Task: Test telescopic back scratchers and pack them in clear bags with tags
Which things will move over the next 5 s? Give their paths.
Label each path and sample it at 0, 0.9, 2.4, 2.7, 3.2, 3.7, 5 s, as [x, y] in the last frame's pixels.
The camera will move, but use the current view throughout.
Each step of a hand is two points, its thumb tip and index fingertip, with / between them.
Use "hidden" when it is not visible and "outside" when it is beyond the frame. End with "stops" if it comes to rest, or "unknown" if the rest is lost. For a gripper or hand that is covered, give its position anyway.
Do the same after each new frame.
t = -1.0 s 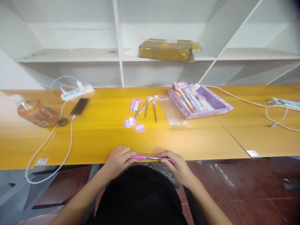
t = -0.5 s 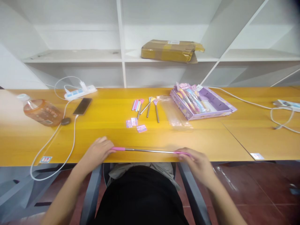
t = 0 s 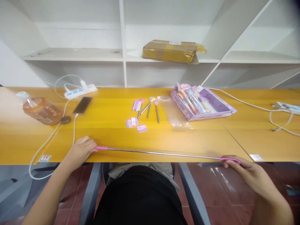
pink telescopic back scratcher: [162, 154] [164, 148] [145, 153] [145, 153] [148, 152] [164, 151] [155, 150]
left hand: [99, 148]/[93, 152] [100, 148]/[99, 149] [136, 155]/[140, 154] [137, 156]/[142, 153] [132, 154]/[131, 156] [106, 151]/[100, 156] [105, 152]/[97, 153]
right hand: [223, 161]/[226, 166] [230, 148]/[229, 150] [163, 150]/[161, 153] [163, 150]/[161, 154] [168, 149]/[165, 152] [227, 148]/[224, 151] unknown

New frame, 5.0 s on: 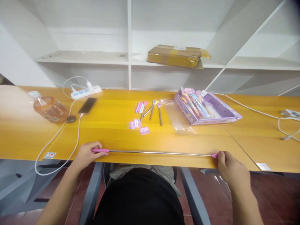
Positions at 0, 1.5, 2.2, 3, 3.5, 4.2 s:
pink telescopic back scratcher: [157, 153] [157, 145] [157, 144] [150, 139] [167, 139] [154, 156]
clear plastic bag: hidden [175, 115] [176, 119] [121, 164] [135, 168] [129, 149]
left hand: [107, 152]/[100, 153] [150, 151]/[150, 155] [149, 149]/[149, 154] [149, 152]/[149, 152] [147, 151]/[146, 154] [136, 138]/[136, 141]

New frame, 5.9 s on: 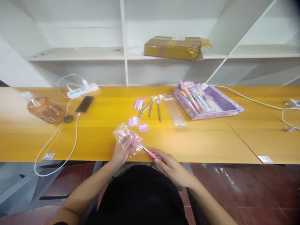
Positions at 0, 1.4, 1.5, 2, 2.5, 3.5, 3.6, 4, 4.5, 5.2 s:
pink telescopic back scratcher: [146, 150] [137, 143] [137, 143] [138, 139] [143, 139] [136, 134] [137, 134] [139, 136] [140, 137] [142, 138]
clear plastic bag: [127, 139] [116, 122] [119, 125] [133, 131] [140, 135] [130, 129] [132, 130] [136, 132] [138, 133] [139, 134]
left hand: [134, 138]/[133, 137] [135, 137]/[138, 140] [138, 141]/[142, 145] [152, 161]/[153, 164] [150, 159]/[151, 166] [148, 149]/[147, 156] [148, 149]/[146, 156] [148, 154]/[148, 143] [149, 156]/[150, 149] [149, 157]/[149, 160]
right hand: [154, 159]/[148, 154] [154, 159]/[150, 155] [152, 160]/[151, 157] [150, 161]/[156, 158] [147, 164]/[151, 162] [150, 161]/[146, 159] [152, 160]/[148, 160] [152, 164]/[146, 163] [153, 168]/[146, 167] [151, 161]/[149, 160]

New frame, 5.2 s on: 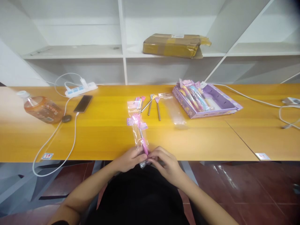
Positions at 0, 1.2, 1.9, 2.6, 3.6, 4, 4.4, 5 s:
pink telescopic back scratcher: [142, 137] [139, 143] [143, 144] [145, 157] [142, 177] [142, 177] [141, 177] [143, 174]
clear plastic bag: [138, 133] [129, 131] [136, 133] [141, 154] [141, 171] stops
purple and pink paper tag: [143, 126] [143, 126] [143, 126] [143, 126] [142, 125] [142, 124] [147, 128] [151, 128]
left hand: [148, 156]/[149, 159] [153, 160]/[157, 155] [152, 163]/[156, 161] [145, 149]/[149, 148] [143, 144]/[143, 139] [143, 144]/[144, 138] [143, 144]/[143, 138] [145, 145]/[145, 142]
right hand: [151, 160]/[148, 159] [152, 156]/[154, 157] [155, 160]/[156, 166] [150, 178]/[151, 186] [146, 126]/[145, 121] [142, 127]/[139, 121] [145, 127]/[146, 125] [154, 130]/[151, 130]

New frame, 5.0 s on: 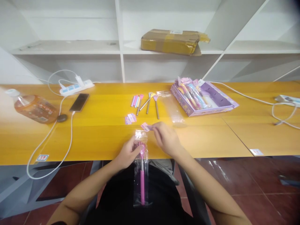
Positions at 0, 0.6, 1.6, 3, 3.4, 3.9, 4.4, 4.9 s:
pink telescopic back scratcher: [142, 174] [143, 175] [149, 163] stops
clear plastic bag: [141, 169] [142, 169] [148, 161] stops
purple and pink paper tag: [150, 128] [142, 131] [148, 127] [148, 127] [147, 128] [146, 129] [146, 131] [146, 133]
left hand: [144, 144]/[144, 141] [144, 147]/[142, 132] [146, 132]/[146, 134] [146, 133]/[143, 130] stops
right hand: [153, 129]/[150, 129] [146, 134]/[139, 130] [152, 127]/[148, 127] [150, 128]/[146, 123] [150, 130]/[145, 122] [148, 131]/[145, 127] [151, 133]/[144, 126] [148, 133]/[142, 129]

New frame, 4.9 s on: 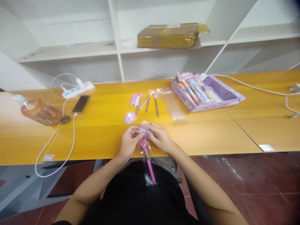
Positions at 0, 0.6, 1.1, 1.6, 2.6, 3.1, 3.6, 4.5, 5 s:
pink telescopic back scratcher: [148, 161] [148, 161] [149, 161] [150, 162] [151, 162] [152, 163] [152, 163] [155, 171] [157, 176]
clear plastic bag: [147, 159] [148, 159] [148, 160] [149, 161] [150, 161] [151, 162] [151, 162] [153, 171] [157, 179]
purple and pink paper tag: [143, 131] [143, 132] [145, 133] [144, 134] [142, 134] [141, 134] [142, 135] [144, 139] [144, 141]
left hand: [144, 132]/[140, 130] [144, 132]/[138, 127] [145, 135]/[147, 130] [145, 136]/[148, 133] [143, 134]/[144, 130] [141, 133]/[143, 133] [139, 135]/[142, 132] [144, 142]/[148, 137] [149, 143]/[148, 137]
right hand: [146, 132]/[140, 127] [148, 128]/[145, 122] [148, 126]/[148, 132] [148, 127]/[147, 130] [146, 134]/[144, 134] [144, 136]/[144, 136] [147, 136]/[143, 135] [147, 162]/[157, 161] [151, 157]/[152, 159]

